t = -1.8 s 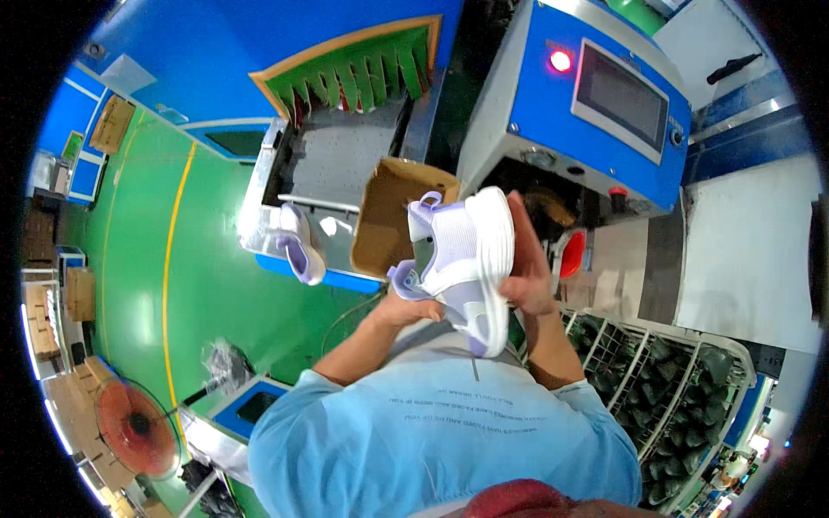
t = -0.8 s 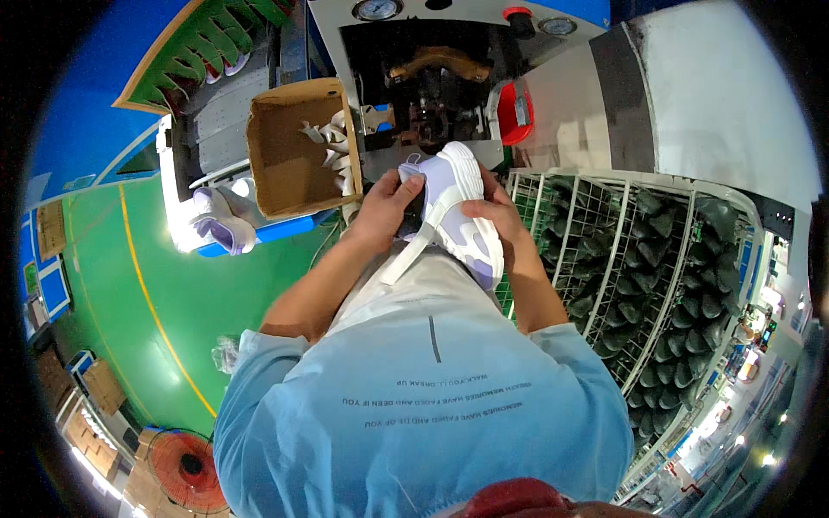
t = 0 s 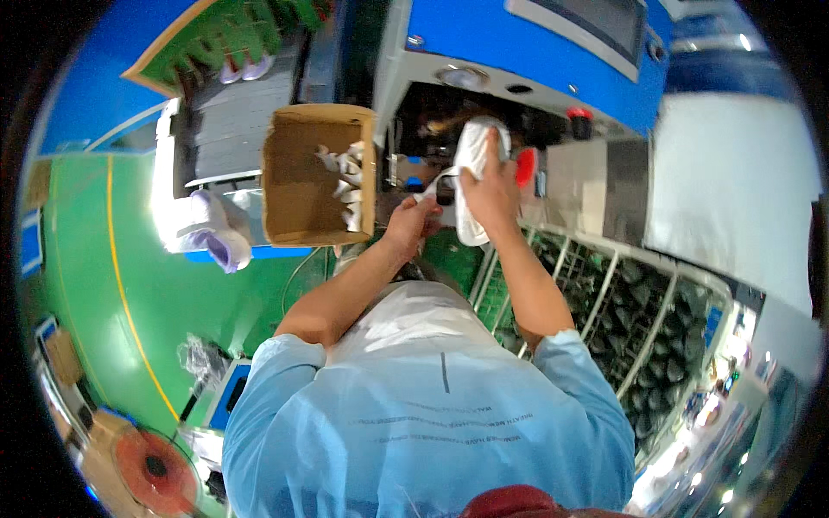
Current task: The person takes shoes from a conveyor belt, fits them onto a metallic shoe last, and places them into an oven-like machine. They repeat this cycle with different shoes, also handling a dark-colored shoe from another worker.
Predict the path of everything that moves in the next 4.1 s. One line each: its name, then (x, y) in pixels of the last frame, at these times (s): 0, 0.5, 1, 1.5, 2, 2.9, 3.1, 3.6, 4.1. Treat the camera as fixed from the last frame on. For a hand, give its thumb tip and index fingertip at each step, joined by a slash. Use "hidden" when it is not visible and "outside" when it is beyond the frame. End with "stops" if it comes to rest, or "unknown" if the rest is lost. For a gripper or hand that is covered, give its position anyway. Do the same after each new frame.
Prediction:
white and purple sneaker: (479, 175) (484, 169) (451, 279) (394, 267) (466, 298) (462, 287) (463, 289) (477, 307) (474, 307)
dark green shoe last: hidden hidden (476, 195) (485, 236) (554, 385) (565, 410) (560, 419) (601, 457) hidden
left hand: (428, 197)/(431, 203) (382, 202)/(387, 208) (441, 230)/(461, 268) (400, 268)/(382, 259) (461, 289)/(454, 268) (455, 272)/(453, 266) (461, 282)/(447, 264) (481, 306)/(469, 289) (483, 311)/(462, 295)
right hand: (465, 172)/(495, 132) (472, 172)/(503, 142) (472, 284)/(497, 250) (497, 257)/(492, 236) (547, 402)/(548, 387) (563, 416)/(565, 407) (555, 428)/(557, 420) (591, 495)/(598, 490) (651, 396)/(659, 400)

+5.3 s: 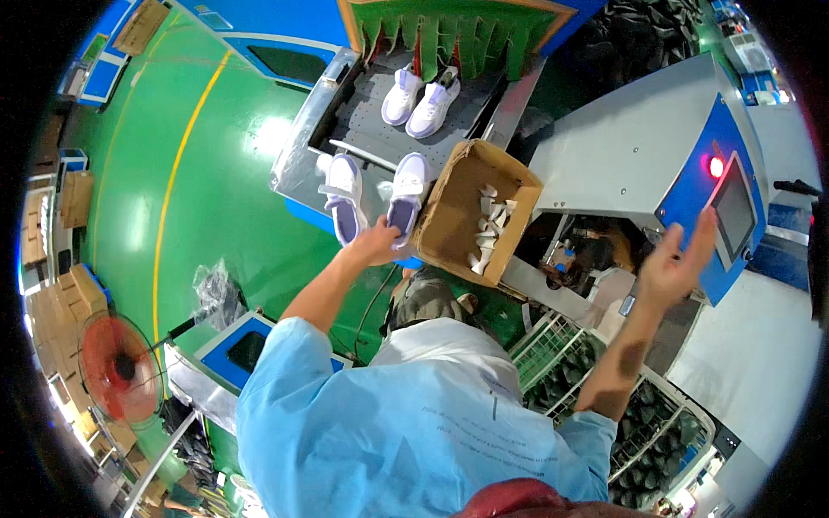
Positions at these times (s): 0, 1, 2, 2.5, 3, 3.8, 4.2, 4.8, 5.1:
white and purple sneaker: (433, 106) (465, 91) (563, 270) (577, 329) (573, 349) (599, 270) (602, 274) (530, 351) (501, 322)
dark green shoe last: (447, 78) (464, 73) (577, 249) (585, 326) hidden hidden hidden (585, 286) (584, 285)
left hand: (401, 248)/(391, 237) (457, 111)/(446, 87) (548, 296)/(558, 259) (561, 310)/(549, 312) (561, 326)/(551, 315) (536, 277)/(521, 283) (519, 262)/(512, 271) (537, 310)/(533, 325) (513, 296)/(510, 310)
right hand: (678, 226)/(698, 208) (639, 210)/(671, 211) (551, 300)/(609, 253) (585, 339)/(602, 298) (583, 358)/(587, 314) (585, 264)/(623, 251) (589, 272)/(627, 259) (566, 335)/(579, 320) (576, 303)/(583, 288)

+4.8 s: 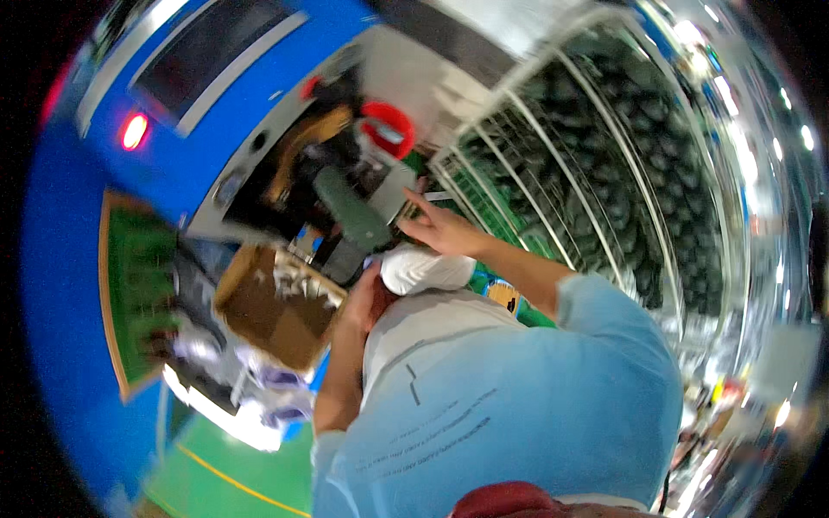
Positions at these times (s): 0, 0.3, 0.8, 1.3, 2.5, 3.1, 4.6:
white and purple sneaker: (425, 271) (384, 294) (395, 266) (433, 251) (268, 408) hidden (262, 398)
white and purple sneaker: (197, 347) (197, 347) (197, 347) (197, 347) (197, 347) (201, 347) (428, 230)
dark green shoe last: (350, 207) (345, 213) (683, 190) (719, 177) hidden hidden hidden
dark green shoe last: hidden hidden hidden hidden hidden (182, 340) (395, 245)
left hand: (376, 261)/(399, 259) (361, 281)/(381, 279) (376, 247)/(389, 248) (433, 236)/(423, 243) (289, 406)/(289, 413) (197, 329)/(193, 341) (368, 265)/(385, 265)
right hand: (401, 241)/(398, 206) (359, 232)/(356, 205) (669, 221)/(687, 208) (727, 192)/(726, 181) (216, 150)/(185, 121) (214, 206)/(195, 154) (426, 222)/(396, 195)

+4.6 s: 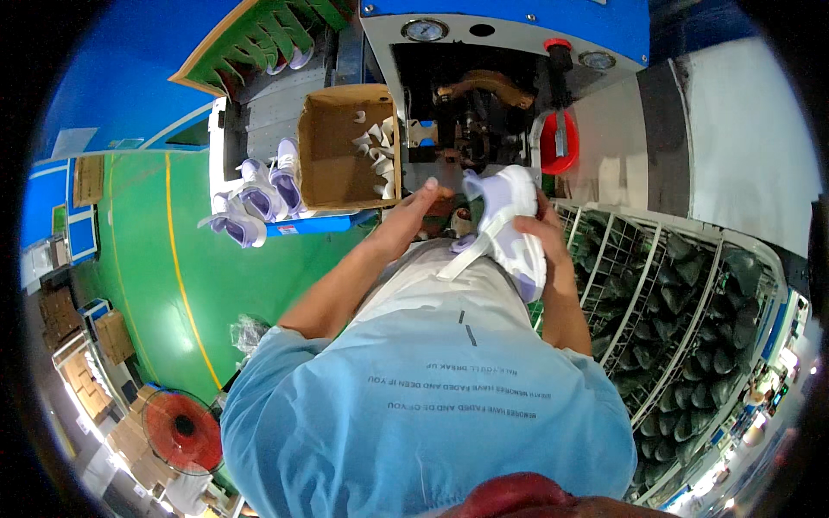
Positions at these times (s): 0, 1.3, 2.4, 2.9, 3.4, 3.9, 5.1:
white and purple sneaker: (260, 192) (260, 192) (260, 192) (260, 192) (244, 177) (287, 214) (291, 473)
white and purple sneaker: (509, 227) (494, 126) (362, 210) (255, 179) (260, 156) (303, 179) (287, 466)
dark green shoe last: (475, 207) hidden (494, 153) (465, 220) (674, 291) (733, 409) hidden
left hand: (445, 194)/(453, 209) (408, 157)/(412, 163) (342, 191)/(361, 195) (281, 201)/(277, 204) (258, 195)/(241, 190) (274, 211)/(272, 202) (302, 485)/(313, 483)
right hand: (515, 220)/(517, 180) (489, 122)/(511, 91) (494, 164)/(492, 155) (462, 238)/(477, 208) (640, 318)/(679, 312) (727, 420)/(740, 416) (633, 102)/(625, 75)

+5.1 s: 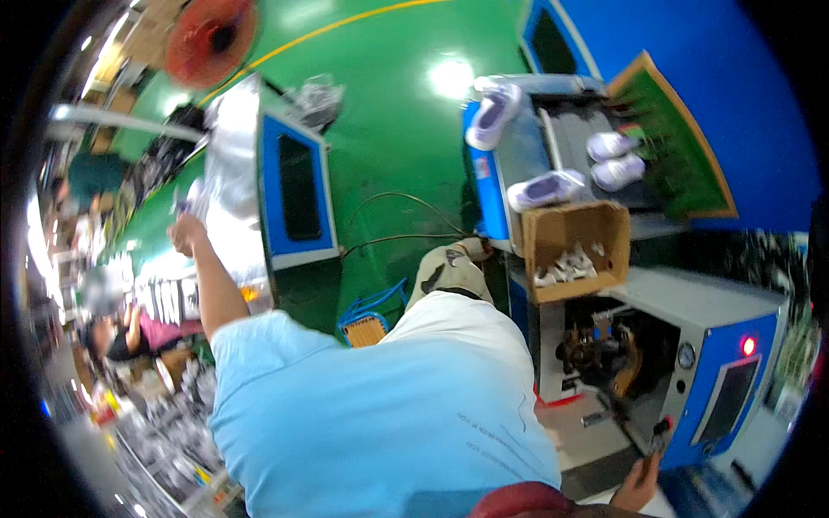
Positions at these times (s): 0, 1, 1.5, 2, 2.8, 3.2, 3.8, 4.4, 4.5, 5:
white and purple sneaker: (611, 145) (592, 144) (613, 132) (625, 283) (539, 387) (541, 396) (583, 370) (593, 373) (600, 377) (515, 389)
dark green shoe last: hidden hidden (615, 126) (625, 251) (555, 353) hidden hidden hidden hidden (590, 375)
left hand: (178, 218)/(182, 229) (607, 151)/(603, 132) (605, 140)/(607, 119) (601, 277)/(615, 234) (572, 346)/(558, 352) (568, 362)/(565, 354) (572, 350)/(569, 348) (565, 305)/(554, 309) (570, 321)/(559, 326) (555, 365)/(521, 377)
right hand: (644, 463)/(657, 453) (689, 343)/(710, 363) (696, 348)/(713, 358) (629, 315)/(667, 311) (557, 394)/(573, 386) (561, 405)/(582, 401) (596, 358)/(631, 367) (607, 362)/(631, 378) (610, 367)/(635, 386) (543, 408)/(557, 413)

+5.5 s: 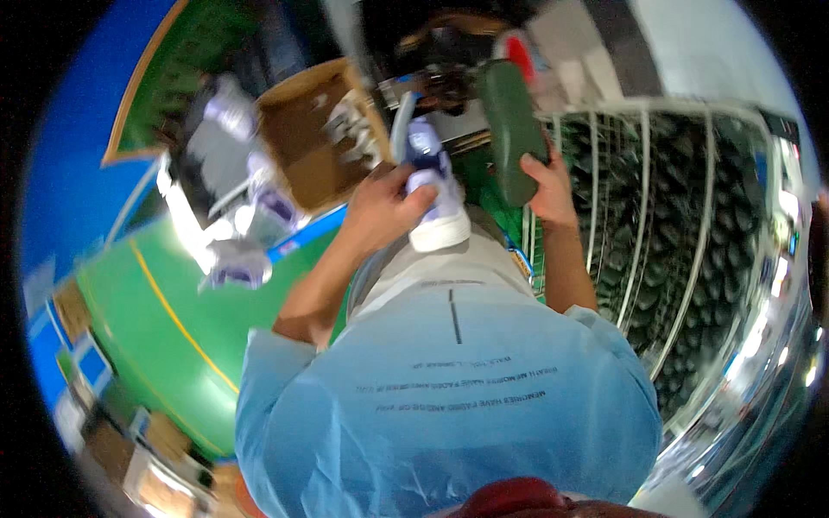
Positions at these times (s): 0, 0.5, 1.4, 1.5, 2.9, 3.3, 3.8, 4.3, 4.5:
white and purple sneaker: (238, 265) (238, 265) (238, 265) (238, 265) (413, 487) hidden hidden hidden hidden
white and purple sneaker: (433, 188) (525, 201) (337, 229) (307, 230) (405, 467) hidden hidden hidden hidden
white and purple sneaker: (232, 109) (232, 109) (232, 109) (232, 109) (232, 109) (232, 109) (235, 113) (201, 133) (270, 149)
dark green shoe last: (513, 129) (612, 234) hidden hidden hidden hidden hidden hidden hidden
dark green shoe last: (203, 104) (203, 104) (203, 104) (203, 104) (203, 104) (203, 104) (213, 101) (172, 142) (203, 154)
left hand: (429, 191)/(414, 183) (522, 212)/(515, 191) (304, 273)/(300, 260) (286, 284)/(282, 272) (423, 470)/(431, 472) (303, 319)/(297, 325) (242, 109)/(231, 123) (213, 147)/(207, 139) (276, 185)/(281, 142)
right hand: (523, 152)/(521, 126) (618, 253)/(606, 236) (634, 217)/(629, 217) (638, 202)/(631, 202) (441, 154)/(421, 132) (389, 9)/outside (351, 2)/outside (342, 9)/outside (324, 119)/(336, 46)

